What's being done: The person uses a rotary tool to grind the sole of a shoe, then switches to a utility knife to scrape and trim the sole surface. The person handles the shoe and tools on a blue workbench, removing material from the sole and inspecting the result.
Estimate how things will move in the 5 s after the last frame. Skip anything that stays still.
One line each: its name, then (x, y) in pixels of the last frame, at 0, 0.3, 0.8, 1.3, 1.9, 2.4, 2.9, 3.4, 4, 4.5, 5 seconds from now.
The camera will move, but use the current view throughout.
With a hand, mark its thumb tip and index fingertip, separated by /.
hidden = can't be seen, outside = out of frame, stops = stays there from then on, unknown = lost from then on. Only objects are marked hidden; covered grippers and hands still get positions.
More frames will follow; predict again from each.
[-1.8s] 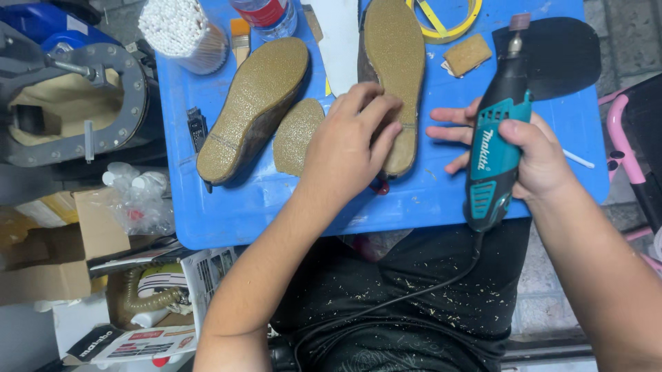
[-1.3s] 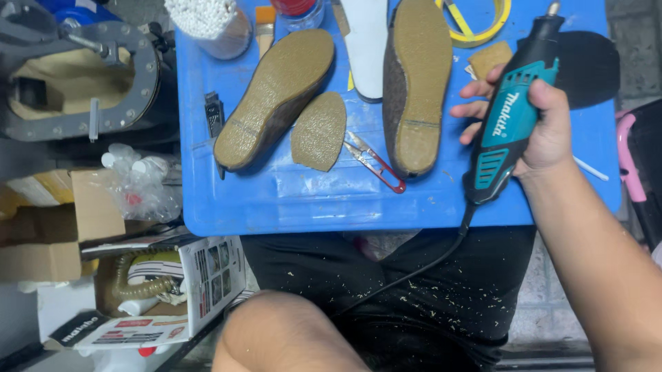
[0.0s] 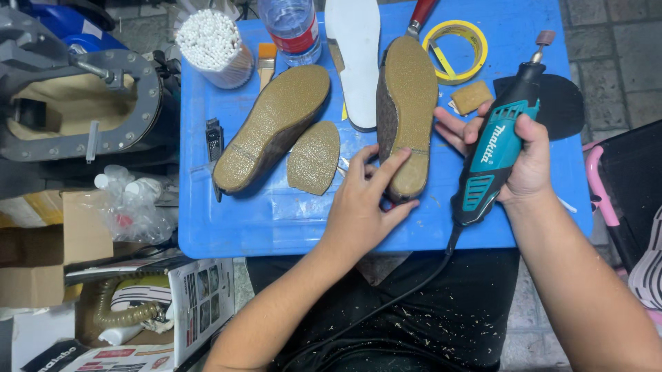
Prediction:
brown patterned shoe with tan sole: (408, 117) (416, 110) (423, 120) (421, 121) (406, 121) (410, 115) stops
teal Makita rotary tool: (499, 145) (505, 151) (507, 153) (504, 154) (497, 158) (502, 191) (479, 199) (474, 202) (475, 203) (477, 207) (503, 191)
left hand: (415, 206)/(406, 148) (432, 192)/(417, 139) (461, 193)/(439, 153) (453, 196)/(420, 152) (428, 202)/(391, 141) (415, 187)/(372, 125) (418, 190)/(375, 125) (419, 194)/(375, 125) (418, 194)/(376, 126) (421, 194)/(376, 126) (427, 186)/(379, 127)
right hand: (524, 116)/(482, 117) (536, 134)/(487, 122) (541, 137)/(493, 133) (535, 137)/(491, 134) (515, 139)/(474, 127) (469, 209)/(475, 174) (457, 220)/(464, 174) (459, 224)/(462, 179) (459, 225)/(462, 181) (462, 228)/(464, 183) (479, 212)/(496, 161)

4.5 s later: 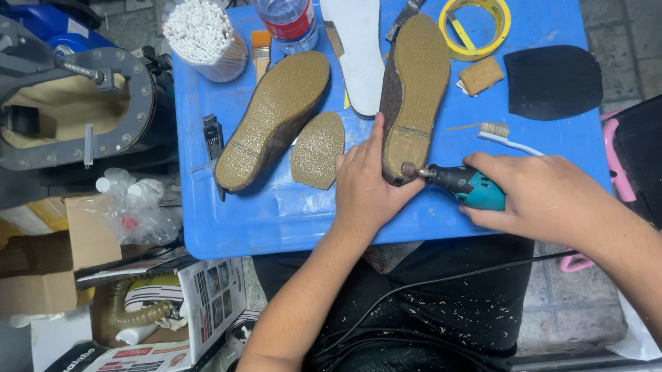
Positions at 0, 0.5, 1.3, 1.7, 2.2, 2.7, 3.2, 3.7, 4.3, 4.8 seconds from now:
teal Makita rotary tool: (484, 192) (511, 174) (494, 187) (494, 193) (489, 203) (484, 203) (506, 176) (493, 153) (494, 158) (492, 160)
left hand: (425, 181)/(375, 114) (431, 173)/(378, 115) (430, 174)/(382, 119) (429, 174)/(382, 119) (430, 177)/(382, 120) (434, 177)/(382, 121) (432, 172)/(396, 118) (420, 178)/(414, 163) (414, 174)/(403, 162) (430, 151)/(398, 124)
right hand: (469, 215)/(469, 168) (486, 198)/(502, 143) (472, 209)/(473, 154) (476, 213)/(479, 162) (470, 223)/(473, 171) (462, 224)/(463, 169) (478, 195)/(481, 156) (504, 132)/(464, 121) (501, 139)/(462, 125) (499, 139)/(460, 125)

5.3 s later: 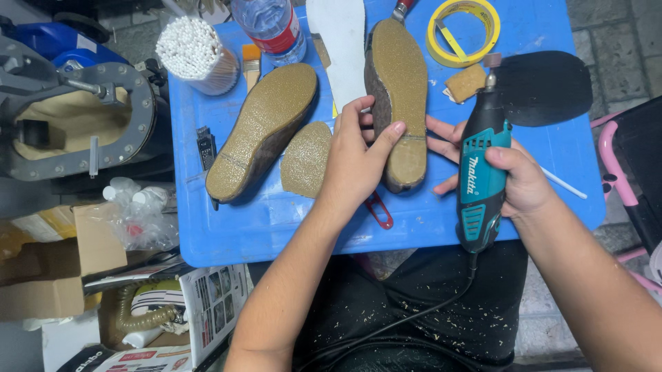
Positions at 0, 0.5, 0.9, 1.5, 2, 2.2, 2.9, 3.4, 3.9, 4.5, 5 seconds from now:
brown patterned shoe with tan sole: (398, 103) (371, 131) (366, 145) (367, 147) (367, 147) (381, 147) (369, 152) (370, 149) (362, 159) (368, 136) (364, 133)
teal Makita rotary tool: (483, 167) (524, 157) (501, 160) (493, 145) (507, 156) (536, 125) (475, 98) (482, 97) (485, 105) (516, 110) (516, 110)
left hand: (399, 128)/(369, 103) (410, 172)/(407, 151) (390, 165)/(389, 147) (457, 255)/(415, 197) (459, 228)/(445, 199) (394, 180)/(376, 141) (367, 178)/(372, 123) (371, 178)/(361, 118) (376, 175)/(349, 126) (374, 174)/(349, 133) (354, 173)/(347, 131)
right hand: (493, 151)/(455, 134) (513, 147)/(482, 132) (502, 148)/(466, 129) (512, 91)/(486, 99) (497, 122)/(494, 115) (500, 136)/(528, 94) (463, 125)/(482, 74) (467, 121)/(482, 67) (470, 129)/(471, 71) (409, 102)/(419, 98) (406, 122)/(416, 106)

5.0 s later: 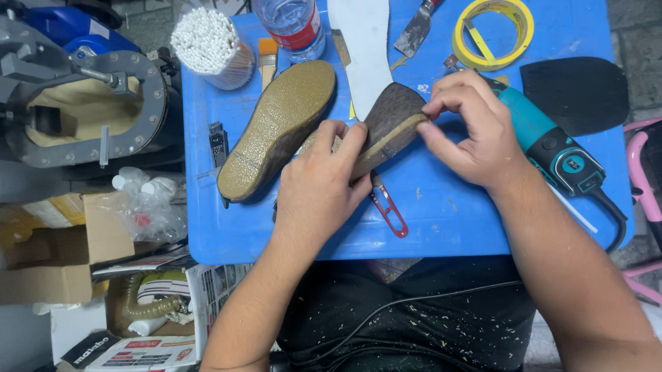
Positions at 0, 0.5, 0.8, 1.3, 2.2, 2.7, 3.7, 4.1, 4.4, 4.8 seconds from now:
brown patterned shoe with tan sole: (381, 134) (479, 129) (456, 92) (448, 29) (454, 32) (455, 29) (467, 42) (475, 43) (462, 52) (475, 44)
left hand: (367, 176)/(363, 132) (428, 170)/(430, 110) (461, 122)/(452, 51) (421, 60)/outside (432, 76)/(414, 27) (427, 66)/(416, 54) (391, 52)/(420, 48) (444, 89)/(422, 38) (423, 67)/(416, 63) (448, 94)/(432, 53)
right hand: (427, 125)/(438, 109) (494, 86)/(479, 68) (420, 104)/(443, 53) unknown

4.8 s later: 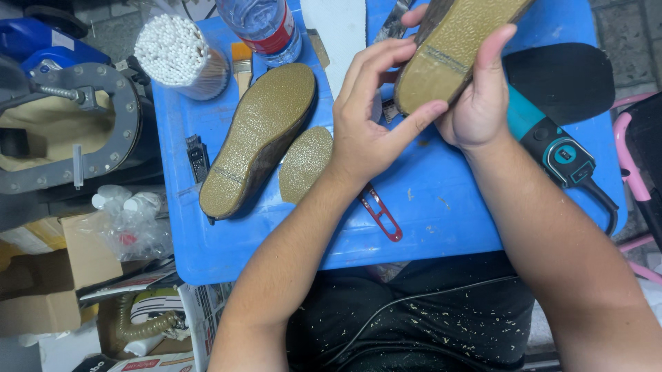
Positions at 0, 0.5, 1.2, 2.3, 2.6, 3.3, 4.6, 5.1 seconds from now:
brown patterned shoe with tan sole: (455, 41) (478, 45) (461, 50) (387, 167) (359, 126) (353, 123) (358, 132) (369, 126)
small yellow utility knife: hidden hidden hidden (466, 36) (450, 31) (404, 109) (402, 135) (404, 135)
left hand: (430, 98)/(410, 55) (417, 95)/(413, 81) (403, 92)/(394, 88) (382, 193)/(399, 116) (371, 155)/(356, 110) (375, 146)/(359, 80) (378, 154)/(372, 87) (383, 155)/(371, 81)
right hand: (517, 41)/(434, 25) (542, 34)/(450, 32) (441, 98)/(433, 49) (405, 158)/(388, 142) (461, 43)/(467, 26) (414, 126)/(416, 105) (408, 151)/(411, 130) (408, 151)/(413, 133)

